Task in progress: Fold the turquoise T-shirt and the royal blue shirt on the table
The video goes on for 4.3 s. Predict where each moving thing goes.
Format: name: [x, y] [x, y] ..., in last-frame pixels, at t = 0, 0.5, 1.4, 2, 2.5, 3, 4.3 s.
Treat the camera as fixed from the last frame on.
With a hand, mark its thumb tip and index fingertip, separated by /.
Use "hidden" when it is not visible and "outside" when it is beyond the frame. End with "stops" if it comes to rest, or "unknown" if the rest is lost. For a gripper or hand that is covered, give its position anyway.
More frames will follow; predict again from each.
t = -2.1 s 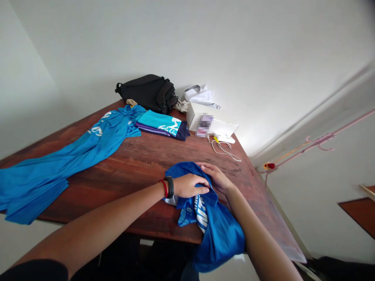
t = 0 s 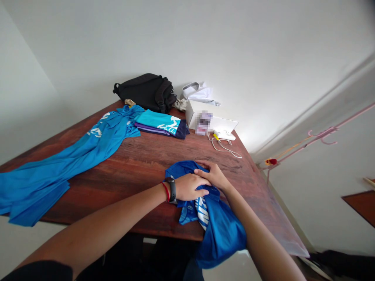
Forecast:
royal blue Yantai Marathon T-shirt: [209, 215] [209, 215] [209, 214] [209, 213] [209, 212] [211, 211] [216, 207]
left hand: [208, 194]/[212, 188] [203, 174]/[208, 173] [192, 159]/[195, 160] [195, 162]/[199, 161] [198, 168]/[197, 158] unknown
right hand: [195, 171]/[194, 161] [205, 160]/[203, 162] [209, 157]/[209, 155] [208, 158]/[206, 159] [214, 155]/[212, 156] [221, 153]/[218, 156] [236, 149]/[234, 151]

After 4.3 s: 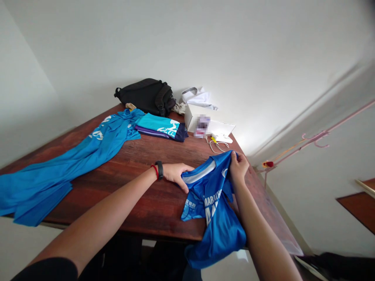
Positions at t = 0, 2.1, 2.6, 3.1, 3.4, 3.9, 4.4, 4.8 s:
royal blue Yantai Marathon T-shirt: [214, 207] [172, 244] [178, 199] stops
left hand: [188, 196]/[201, 180] [138, 134]/[127, 142] [165, 143]/[157, 146] [180, 168]/[178, 154] [178, 167]/[178, 154] [178, 167]/[179, 155] [175, 163]/[174, 151] unknown
right hand: [233, 152]/[231, 153] [265, 168]/[258, 166] [214, 161]/[215, 162] [188, 165]/[191, 156] [187, 164]/[190, 156] unknown

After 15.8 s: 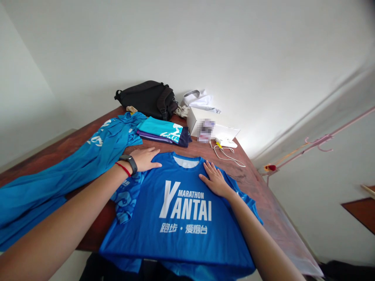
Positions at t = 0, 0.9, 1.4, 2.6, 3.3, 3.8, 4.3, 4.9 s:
left hand: [161, 164]/[159, 150] [135, 173]/[142, 158] [139, 165]/[146, 155] [121, 174]/[137, 159] [142, 163]/[150, 160] [152, 160]/[157, 157] [150, 161]/[153, 156] [141, 163]/[150, 159]
right hand: [200, 175]/[203, 163] [192, 174]/[194, 162] [144, 191]/[139, 190] [148, 192]/[143, 193] [147, 191]/[144, 189] [150, 188]/[147, 181] [155, 183]/[157, 173] [156, 184]/[156, 178]

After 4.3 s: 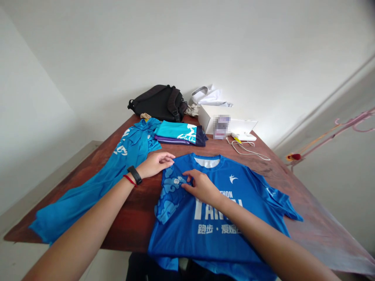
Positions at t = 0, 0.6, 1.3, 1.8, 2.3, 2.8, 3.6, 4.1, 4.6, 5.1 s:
left hand: [175, 164]/[176, 159] [166, 166]/[173, 161] [167, 162]/[172, 159] [171, 214]/[171, 194] [161, 215]/[167, 209] [176, 192]/[180, 177] [169, 167]/[166, 158] [170, 164]/[170, 159] [181, 181]/[189, 175] [177, 203]/[184, 176]
right hand: [183, 185]/[182, 175] [184, 185]/[183, 180] [190, 170]/[193, 170] [190, 174]/[191, 173] [193, 175]/[190, 175] [190, 177]/[189, 173] [180, 217]/[172, 186] [177, 238]/[163, 215] [176, 241]/[159, 213] [181, 195]/[176, 197]

